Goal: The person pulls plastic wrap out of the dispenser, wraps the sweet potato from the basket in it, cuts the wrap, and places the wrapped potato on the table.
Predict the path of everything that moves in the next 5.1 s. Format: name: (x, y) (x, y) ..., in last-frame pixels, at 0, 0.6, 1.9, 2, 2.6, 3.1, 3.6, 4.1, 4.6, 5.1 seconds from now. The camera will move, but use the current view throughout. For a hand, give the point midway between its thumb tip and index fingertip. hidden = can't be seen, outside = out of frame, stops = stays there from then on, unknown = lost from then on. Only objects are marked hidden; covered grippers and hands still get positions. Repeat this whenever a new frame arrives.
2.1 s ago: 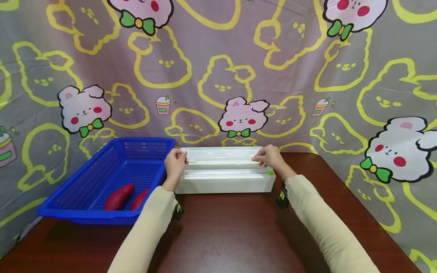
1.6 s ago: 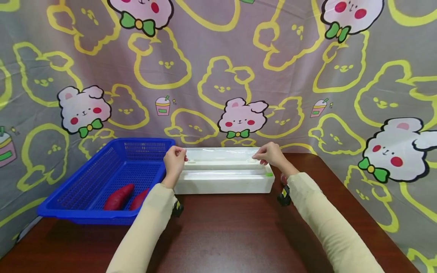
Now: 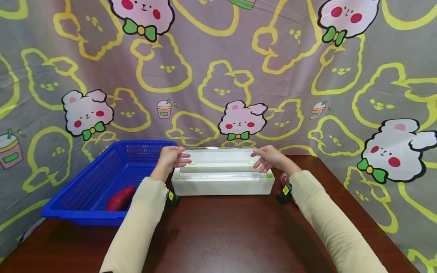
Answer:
clear plastic wrap sheet: (221, 155) (222, 155) (222, 150) (222, 149) (223, 147) (223, 145) (224, 142) (223, 140) (223, 137) (223, 135)
left hand: (184, 149) (186, 147) (182, 135) (182, 135) (185, 131) (185, 127) (186, 124) (185, 120) (185, 115) (183, 111)
right hand: (252, 153) (255, 151) (255, 145) (255, 145) (257, 145) (258, 139) (259, 133) (259, 128) (259, 124) (259, 119)

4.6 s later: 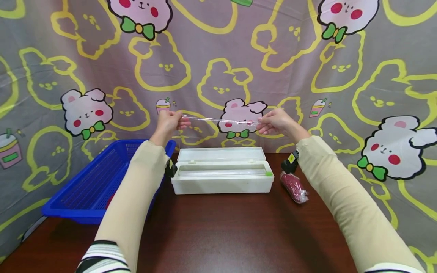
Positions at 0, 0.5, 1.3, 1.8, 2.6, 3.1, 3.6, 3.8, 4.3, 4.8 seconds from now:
clear plastic wrap sheet: (223, 136) (222, 133) (223, 148) (224, 176) (224, 217) stops
left hand: (183, 114) (182, 110) (180, 130) (178, 171) (184, 246) (187, 238) (189, 239) (187, 239) (145, 191) (126, 177)
right hand: (258, 122) (258, 117) (268, 134) (274, 165) (266, 225) (262, 227) stops

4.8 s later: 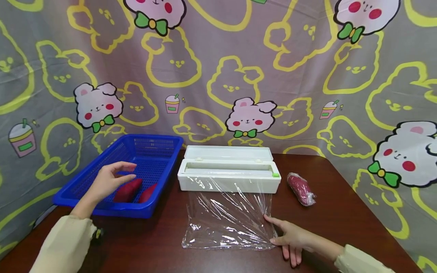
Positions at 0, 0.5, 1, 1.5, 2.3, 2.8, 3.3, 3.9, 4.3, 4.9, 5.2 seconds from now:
red sweet potato: (128, 192) (128, 192) (128, 192) (132, 179) (139, 156) (193, 167) (227, 201) (234, 223) stops
clear plastic wrap sheet: (229, 216) (229, 216) (229, 216) (229, 216) (229, 216) (229, 216) (229, 216) (229, 216) (229, 216) (234, 211) (236, 210)
left hand: (135, 172) (128, 175) (128, 185) unknown
right hand: (266, 230) (267, 230) (266, 230) (267, 230) (267, 230) (268, 230) (268, 230) (267, 228) (269, 233) (276, 244) (277, 240)

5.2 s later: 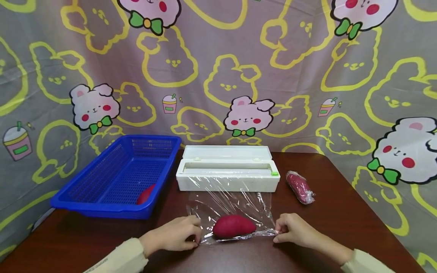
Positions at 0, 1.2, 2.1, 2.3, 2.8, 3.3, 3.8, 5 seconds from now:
red sweet potato: (234, 227) (230, 212) (229, 198) (229, 197) (230, 191) (230, 180) (229, 181) (228, 193)
clear plastic wrap sheet: (232, 212) (229, 205) (229, 195) (229, 194) (230, 189) (230, 180) (229, 181) (228, 192)
left hand: (196, 245) (197, 214) (206, 204) (207, 201) (206, 195) (208, 179) (214, 179) (214, 195)
right hand: (276, 239) (270, 214) (256, 202) (256, 199) (254, 191) (249, 179) (243, 183) (243, 198)

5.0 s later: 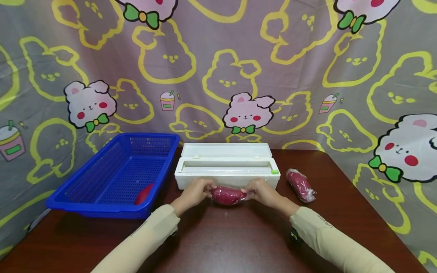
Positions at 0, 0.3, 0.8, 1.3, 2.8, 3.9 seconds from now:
left hand: (214, 194) (213, 196) (218, 196) (250, 181) (273, 173) (271, 173)
right hand: (243, 197) (243, 196) (256, 178) (272, 170) (268, 176) (267, 176)

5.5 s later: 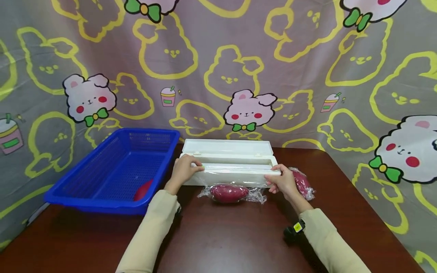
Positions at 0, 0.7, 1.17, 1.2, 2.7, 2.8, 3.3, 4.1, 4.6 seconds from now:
right hand: (268, 174) (267, 175) (267, 175) (267, 175) (270, 178) (269, 182) (271, 191) (256, 179) (248, 187)

